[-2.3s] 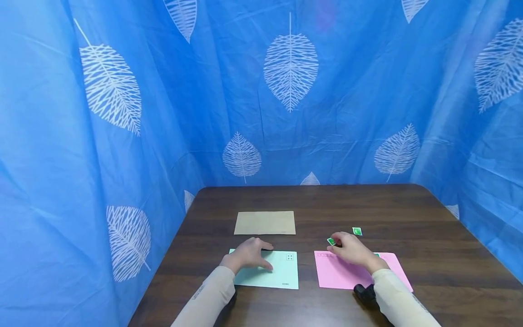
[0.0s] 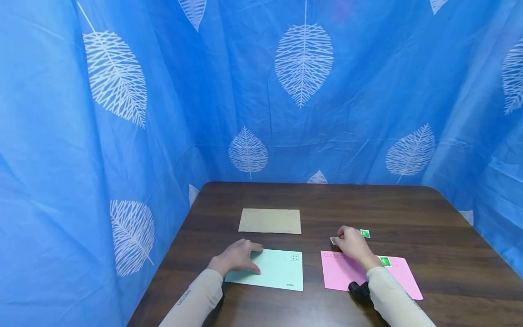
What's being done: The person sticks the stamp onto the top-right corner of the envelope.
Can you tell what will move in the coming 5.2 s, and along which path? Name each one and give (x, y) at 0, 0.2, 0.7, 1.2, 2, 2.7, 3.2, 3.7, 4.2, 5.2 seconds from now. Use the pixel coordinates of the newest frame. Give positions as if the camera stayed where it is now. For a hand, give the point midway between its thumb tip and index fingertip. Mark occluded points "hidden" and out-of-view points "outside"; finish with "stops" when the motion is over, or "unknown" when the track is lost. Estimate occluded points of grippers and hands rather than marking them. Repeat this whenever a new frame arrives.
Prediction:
right hand: (339, 239) (339, 239) (344, 241) (346, 244) (346, 247) (346, 246) (346, 245) (345, 241) stops

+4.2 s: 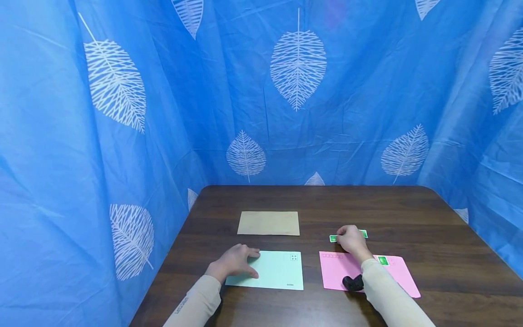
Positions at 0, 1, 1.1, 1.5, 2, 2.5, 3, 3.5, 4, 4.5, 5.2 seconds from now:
green postage stamp: (333, 239) (334, 235) (334, 233) (333, 231) (324, 231) (316, 232) (305, 238) (296, 246) (292, 252) stops
right hand: (341, 238) (341, 239) (341, 239) (339, 237) (329, 238) (320, 240) (309, 246) (300, 252) (296, 259) stops

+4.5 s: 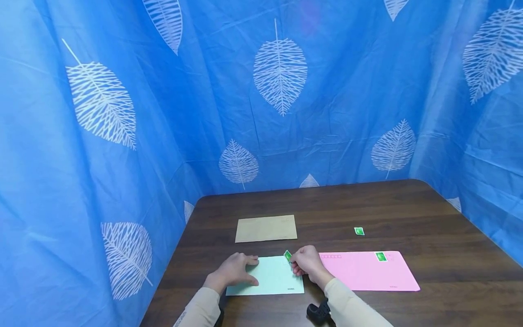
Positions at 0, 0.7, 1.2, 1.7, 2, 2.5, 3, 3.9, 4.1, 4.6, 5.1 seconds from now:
right hand: (293, 263) (293, 266) (292, 268) (291, 258) (288, 258) (288, 260) (287, 263) (288, 265) (286, 269) (286, 274) (286, 274)

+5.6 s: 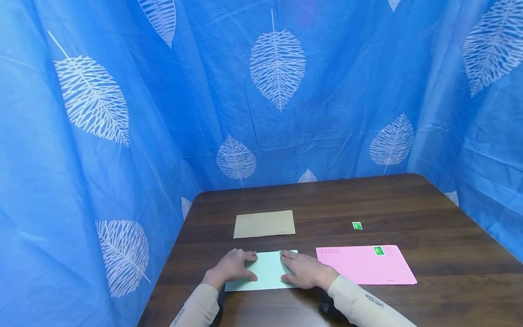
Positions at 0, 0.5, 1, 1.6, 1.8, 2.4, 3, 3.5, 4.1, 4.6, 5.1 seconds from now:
left hand: (259, 270) (259, 271) (260, 271) (261, 268) (262, 266) (261, 255) (259, 243) (259, 237) (258, 236) (258, 233) (258, 231)
right hand: (283, 269) (283, 270) (283, 267) (289, 260) (290, 259) (293, 254) (300, 249) (308, 245) (316, 242) (323, 241) (329, 241)

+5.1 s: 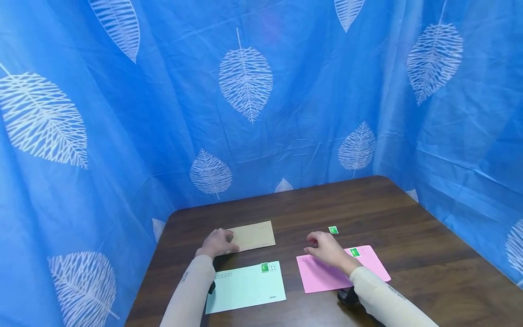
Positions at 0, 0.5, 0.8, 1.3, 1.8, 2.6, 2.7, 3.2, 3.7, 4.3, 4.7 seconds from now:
right hand: (308, 248) (318, 244) (321, 243) (325, 239) (334, 236) (341, 228) stops

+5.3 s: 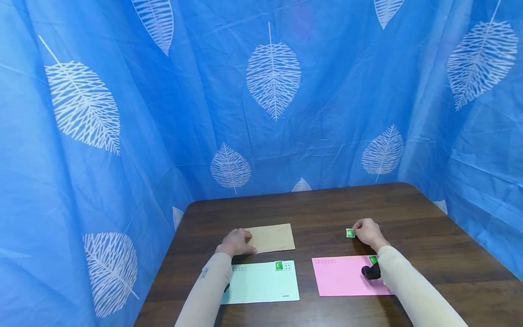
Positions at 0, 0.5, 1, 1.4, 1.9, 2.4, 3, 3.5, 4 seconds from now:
green postage stamp: (351, 233) (346, 231) (341, 230) (334, 229) (326, 228) (321, 228) (311, 228) (305, 227) (298, 227)
right hand: (357, 232) (353, 230) (347, 229) (340, 228) (332, 228) (327, 227) (316, 227) (309, 226) (303, 226)

